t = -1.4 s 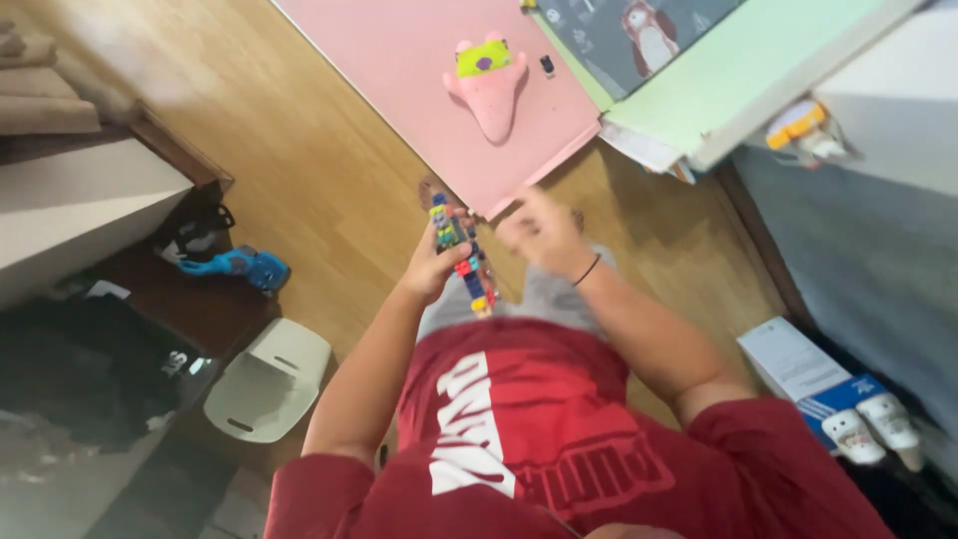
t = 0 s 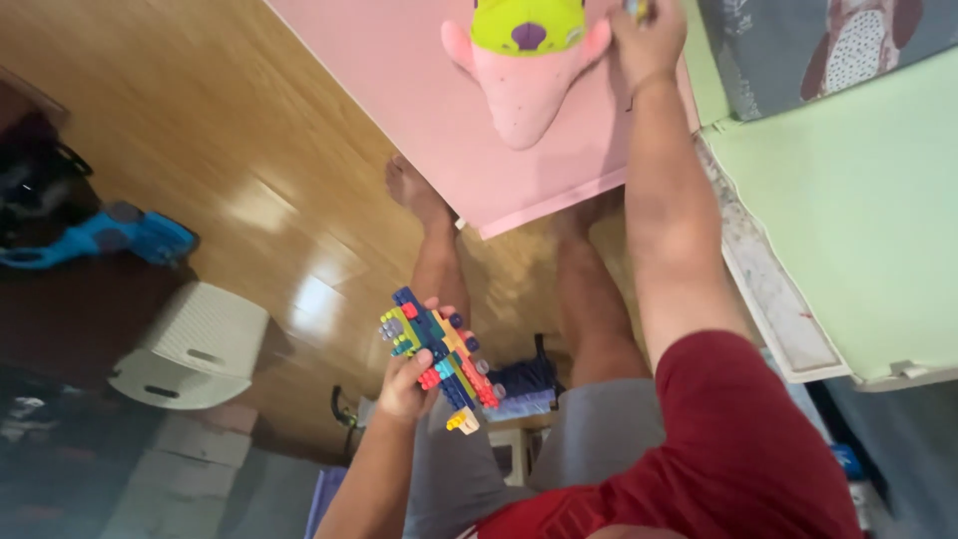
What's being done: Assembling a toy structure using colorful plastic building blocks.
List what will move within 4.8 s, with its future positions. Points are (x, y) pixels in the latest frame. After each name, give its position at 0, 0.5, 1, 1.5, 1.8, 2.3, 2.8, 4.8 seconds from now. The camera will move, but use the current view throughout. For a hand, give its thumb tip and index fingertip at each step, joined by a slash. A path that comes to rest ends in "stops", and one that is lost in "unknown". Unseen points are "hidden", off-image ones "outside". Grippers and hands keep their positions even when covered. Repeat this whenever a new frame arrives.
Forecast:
colorful building-block vehicle: (439, 356) (417, 351) (555, 377) (624, 418) (625, 397) (639, 403) (647, 408) (605, 410)
pink starfish plush with green shorts: (525, 52) (453, 107) (471, 488) (527, 509) (534, 501) (547, 509) (557, 512) (564, 531)
small dark toy piece: hidden (538, 162) outside hidden hidden hidden hidden hidden
left hand: (426, 354)/(432, 301) (398, 366)/(412, 295) (530, 351)/(564, 328) (610, 394)/(639, 361) (612, 373)/(641, 347) (625, 377)/(654, 352) (630, 383)/(663, 359) (576, 395)/(613, 358)

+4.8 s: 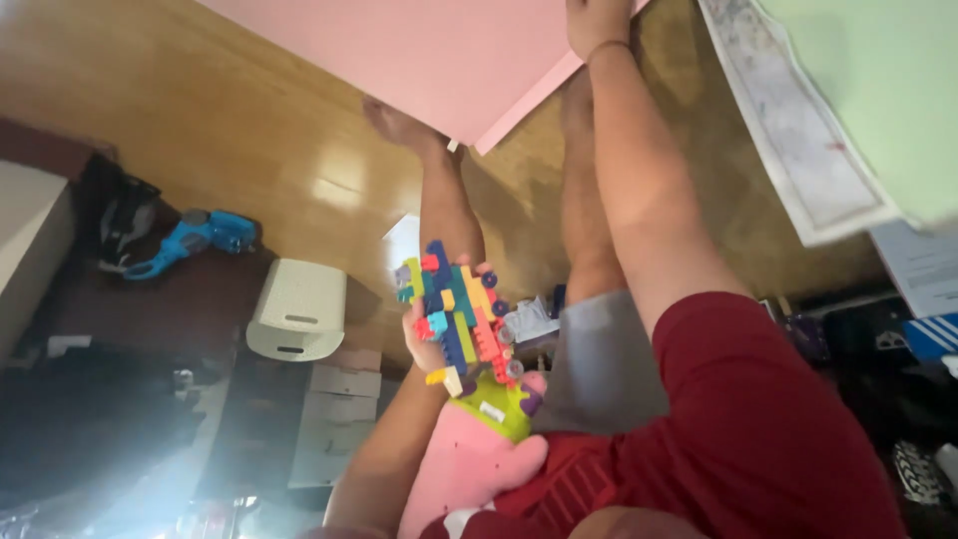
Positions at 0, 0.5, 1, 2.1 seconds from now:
colorful building-block vehicle: (457, 316) (431, 346) (408, 431) (112, 497)
pink starfish plush with green shorts: (474, 454) (480, 480) (463, 475) (296, 496)
left hand: (413, 304)/(463, 262) (385, 354)/(406, 276) (361, 477)/(369, 377) outside/(40, 456)
right hand: outside/(570, 8) (529, 142)/(528, 145) (556, 199)/(548, 203) (514, 173)/(517, 177)

